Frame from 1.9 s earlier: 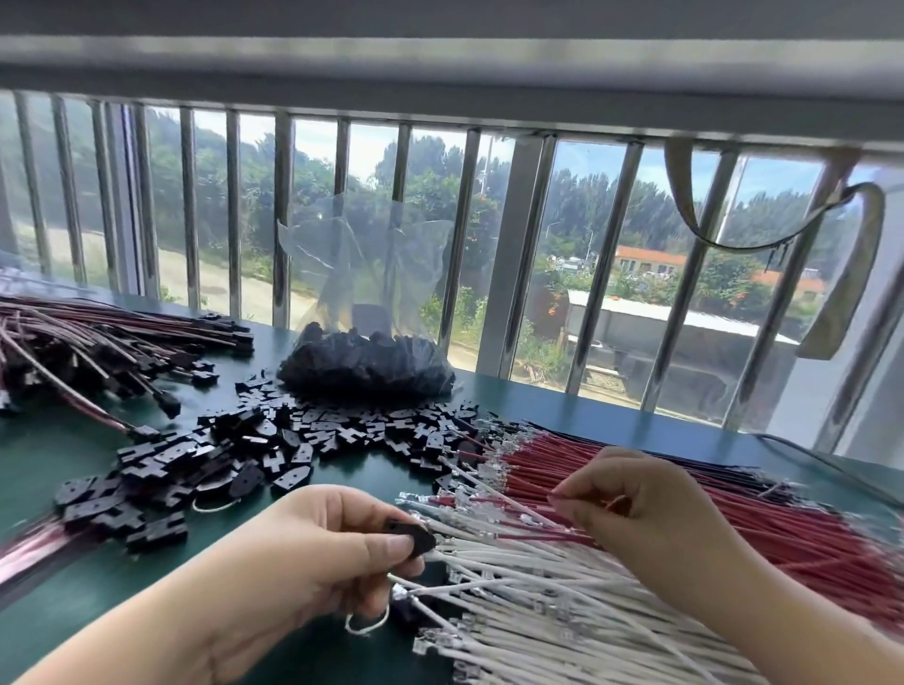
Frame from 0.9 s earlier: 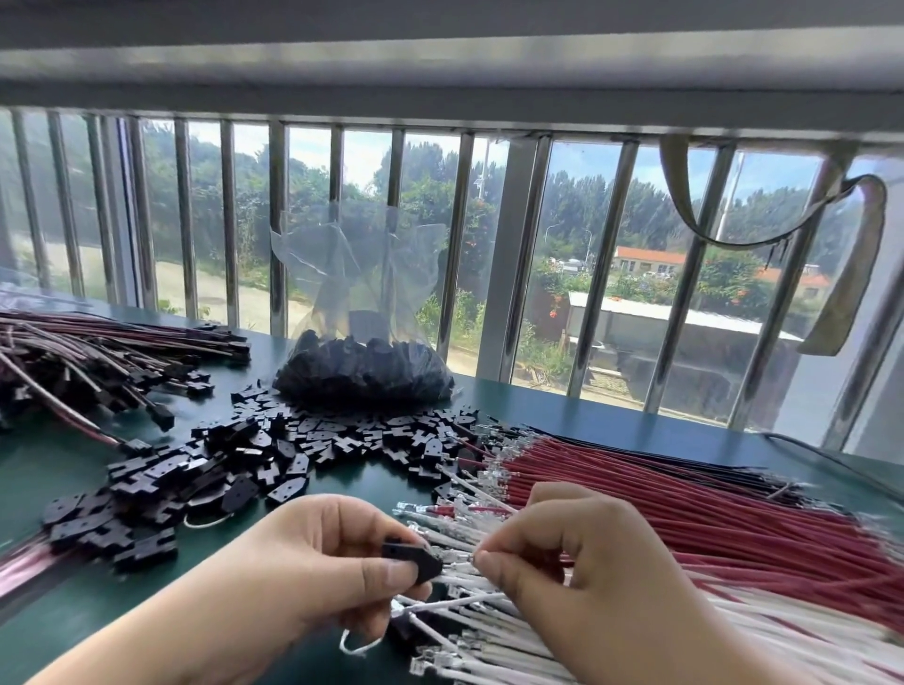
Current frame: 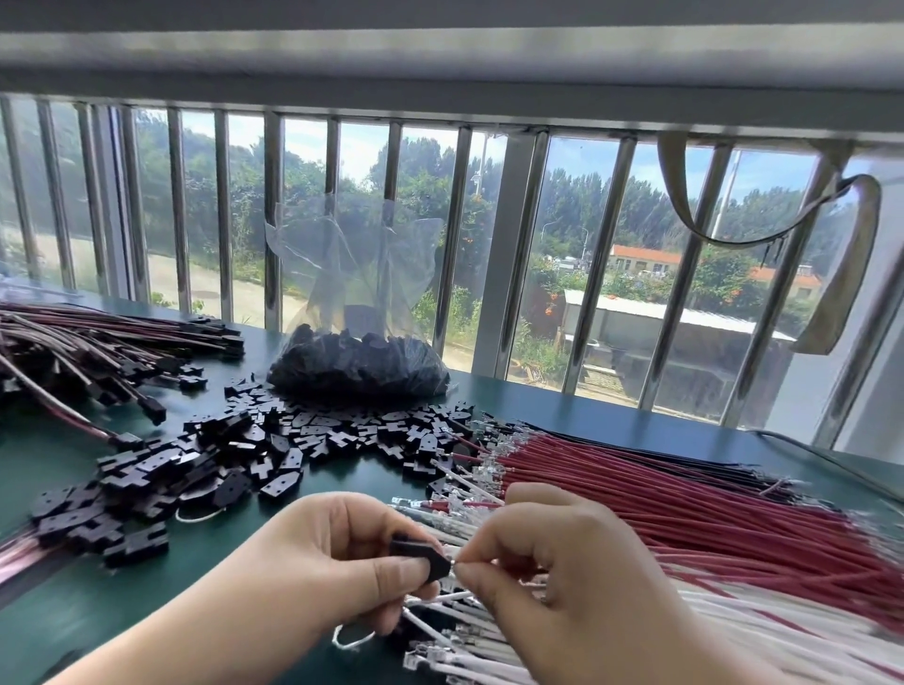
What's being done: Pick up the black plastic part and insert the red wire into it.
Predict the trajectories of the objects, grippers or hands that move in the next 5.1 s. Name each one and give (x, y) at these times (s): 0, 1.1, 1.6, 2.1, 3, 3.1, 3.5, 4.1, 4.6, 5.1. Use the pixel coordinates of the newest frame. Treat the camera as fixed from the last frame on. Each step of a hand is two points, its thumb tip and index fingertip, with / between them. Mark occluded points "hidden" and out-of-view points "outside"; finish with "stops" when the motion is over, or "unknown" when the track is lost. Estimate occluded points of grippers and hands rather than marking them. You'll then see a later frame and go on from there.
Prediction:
black plastic connector: (422, 559) (401, 573) (398, 618) (395, 564) (404, 547) (400, 550) (394, 549) (396, 546) (411, 566) (408, 555)
red wire: (520, 571) (544, 588) (541, 623) (544, 590) (540, 563) (546, 566) (544, 560) hidden hidden hidden
black wire: hidden hidden hidden hidden (560, 424) (569, 397) (578, 444) (536, 541) (440, 557) (451, 540)
left hand: (436, 607)/(451, 562) (406, 607)/(414, 597) (401, 676)/(412, 635) (396, 629)/(405, 580) (409, 562)/(413, 546) (407, 579)/(404, 557) (404, 614)/(400, 553) (395, 632)/(405, 551) (411, 610)/(429, 568) (426, 601)/(426, 560)
right hand: (435, 581)/(434, 559) (549, 510)/(558, 531) (550, 556)/(571, 568) (592, 502)/(575, 496) (582, 426)/(585, 439) (594, 409)/(590, 418) (501, 460)/(498, 456) (451, 544)/(434, 538) (437, 564)/(418, 541) (444, 552)/(459, 566)

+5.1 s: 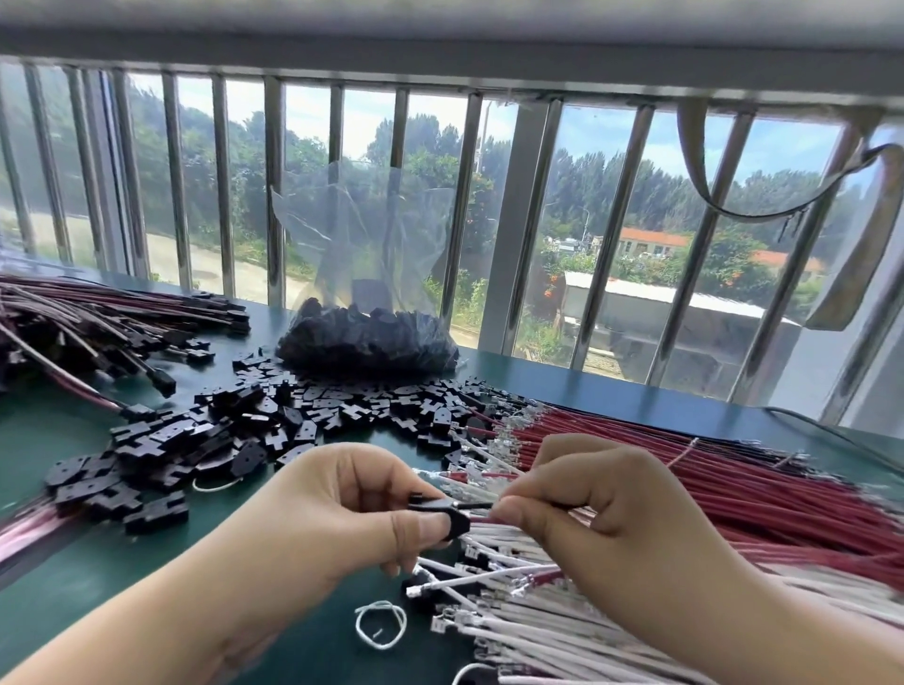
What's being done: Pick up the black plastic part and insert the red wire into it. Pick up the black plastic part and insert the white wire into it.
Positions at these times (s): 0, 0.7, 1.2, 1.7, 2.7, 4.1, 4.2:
black plastic connector: hidden hidden hidden (308, 455) (455, 493) (465, 515) (464, 519)
white wire: hidden hidden hidden (603, 545) (515, 529) (516, 536) (515, 537)
left hand: (463, 564)/(458, 525) (388, 403)/(396, 456) (329, 456)/(311, 434) (315, 445)/(312, 431) (450, 480)/(489, 464) (455, 616)/(493, 524) (473, 632)/(492, 529)
right hand: (476, 517)/(489, 531) (540, 626)/(519, 659) (556, 580)/(598, 595) (574, 537)/(582, 522) (509, 534)/(494, 531) (508, 530)/(513, 547) (509, 523)/(510, 542)

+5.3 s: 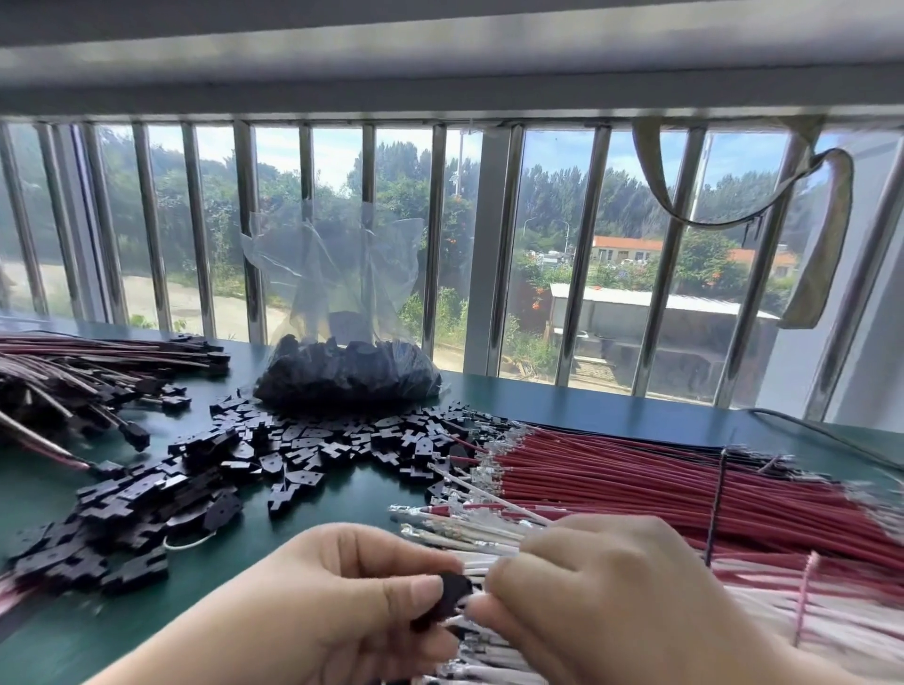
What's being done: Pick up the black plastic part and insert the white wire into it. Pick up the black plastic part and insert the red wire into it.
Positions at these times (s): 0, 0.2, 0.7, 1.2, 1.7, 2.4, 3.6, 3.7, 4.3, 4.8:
black plastic connector: (445, 597) (451, 612) (457, 656) (429, 612) (427, 589) stops
white wire: (468, 603) (467, 629) (509, 638) (558, 648) hidden hidden (560, 607) stops
red wire: hidden hidden hidden (553, 598) (493, 595) (490, 581) (600, 584) (594, 581) stops
left hand: outside/(477, 629) outside/(466, 658) outside/(463, 671) outside/(436, 631) outside/(423, 625) outside/(421, 627) (425, 650)/(435, 612) (421, 641)/(429, 605) (422, 634)/(430, 579) (421, 633)/(424, 585)
right hand: (467, 589)/(545, 624) (473, 626)/(542, 640) (448, 644)/(547, 661) (547, 594)/(546, 578) (481, 610)/(459, 589) (485, 597)/(476, 579) (590, 426)/(572, 399) (594, 442)/(592, 431) (602, 449)/(600, 456) (592, 447)/(582, 448)

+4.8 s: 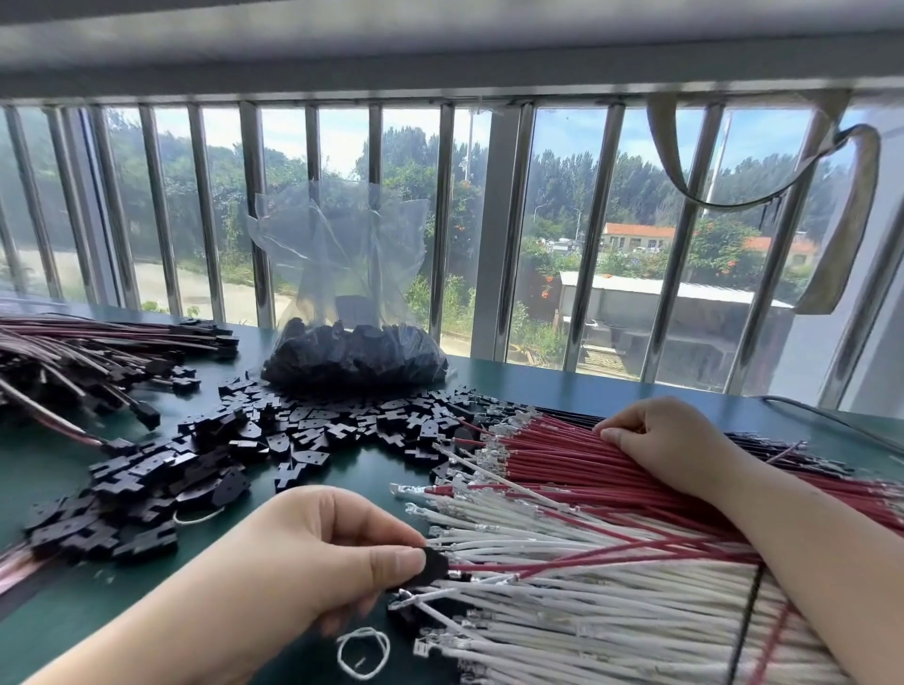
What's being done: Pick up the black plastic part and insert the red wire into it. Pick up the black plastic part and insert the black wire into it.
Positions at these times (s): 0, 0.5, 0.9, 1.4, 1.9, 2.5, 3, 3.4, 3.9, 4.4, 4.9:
black plastic connector: (428, 566) (429, 558) (428, 562) (423, 574) (411, 537) (402, 540) (408, 541) (411, 540) (415, 535) (414, 518) (430, 534)
white wire: (565, 588) (551, 569) (556, 575) (554, 582) (533, 560) (487, 560) (492, 558) (493, 562) (495, 565) (499, 555) (502, 562)
red wire: (593, 564) (575, 555) (575, 556) (573, 564) (557, 542) (493, 545) (478, 543) (465, 549) (456, 542) (464, 534) (481, 541)
black wire: hidden hidden (586, 417) (614, 366) (561, 346) (540, 502) (537, 511) (464, 529) stops
left hand: (421, 607)/(426, 562) (454, 594)/(437, 545) (444, 582)/(436, 541) (428, 602)/(437, 554) (421, 543)/(419, 540) (405, 598)/(410, 554) (424, 609)/(418, 548) (433, 592)/(425, 535) (415, 587)/(434, 534) (440, 554)/(431, 525) (454, 579)/(446, 548)
right hand: (598, 431)/(588, 432) (599, 414)/(589, 410) (594, 418)/(591, 424) (588, 364)/(581, 368) (542, 348)/(524, 347) (458, 528)/(454, 518) (462, 534)/(463, 519) (456, 551)/(471, 546) (446, 552)/(463, 550) (459, 535)/(454, 537) (455, 531)/(447, 545)

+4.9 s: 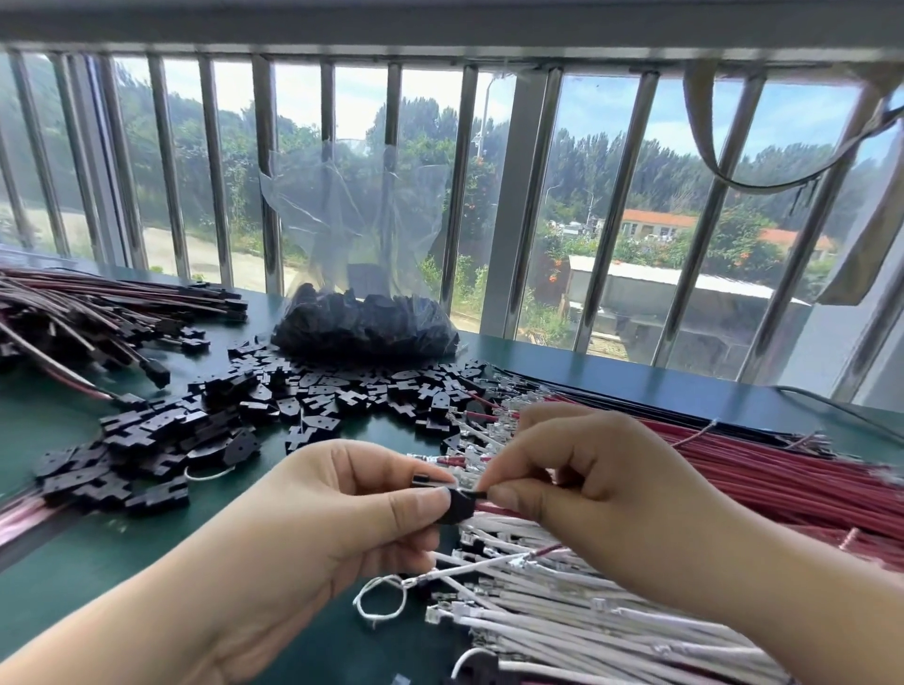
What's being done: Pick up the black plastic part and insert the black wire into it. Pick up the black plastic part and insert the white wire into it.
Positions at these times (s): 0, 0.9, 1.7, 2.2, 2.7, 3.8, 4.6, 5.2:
black plastic connector: (449, 501) (437, 499) (366, 424) hidden hidden hidden hidden hidden
white wire: (523, 532) (517, 531) (601, 454) hidden hidden hidden hidden hidden
red wire: (501, 511) (486, 507) (601, 443) hidden hidden hidden hidden hidden
black wire: (483, 496) (478, 492) (601, 437) hidden hidden hidden hidden hidden
red wire: hidden hidden (675, 522) (658, 524) (592, 536) (527, 462) (578, 493) (520, 490)
left hand: (474, 547)/(465, 516) (449, 537)/(455, 520) (378, 444)/(373, 442) (410, 447)/(396, 483) (343, 448)/(296, 389) (442, 496)/(471, 437) (476, 468)/(485, 462) (489, 535)/(495, 451)
right hand: (474, 500)/(468, 513) (467, 492)/(481, 506) (679, 447)/(683, 495) (659, 540)/(639, 539) (581, 562)/(605, 548) (531, 473)/(522, 481) (496, 500)/(510, 514) (508, 482)/(519, 507)

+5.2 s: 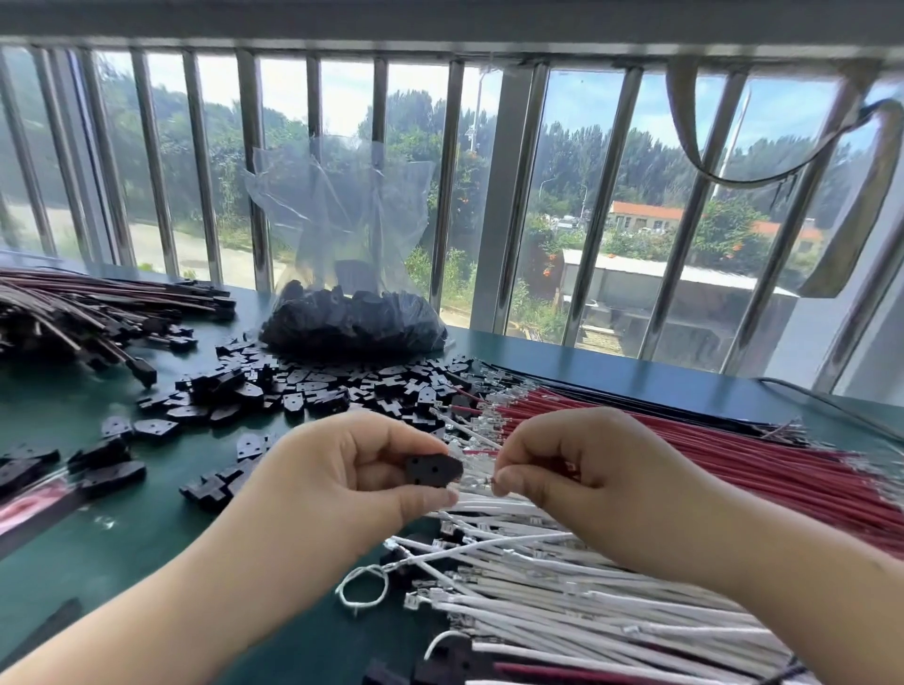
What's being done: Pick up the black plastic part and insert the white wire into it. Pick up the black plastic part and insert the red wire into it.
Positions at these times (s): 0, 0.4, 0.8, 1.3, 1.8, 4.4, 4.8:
black plastic connector: (434, 470) (441, 465) (448, 483) (448, 473) (444, 476) (432, 459) (431, 438)
red wire: (494, 480) (494, 482) (495, 489) (511, 483) (507, 477) (520, 474) (475, 439)
white wire: hidden hidden hidden hidden hidden (578, 570) (492, 454)
left hand: (461, 523)/(468, 443) (457, 536)/(469, 462) (470, 562)/(484, 467) (471, 544)/(471, 459) (463, 535)/(471, 461) (434, 475)/(443, 450) (419, 484)/(443, 444)
right hand: (483, 472)/(494, 496) (480, 476)/(497, 507) (477, 489)/(495, 519) (515, 476)/(492, 498) (500, 471)/(495, 496) (560, 516)/(580, 515) (481, 474)/(470, 460)

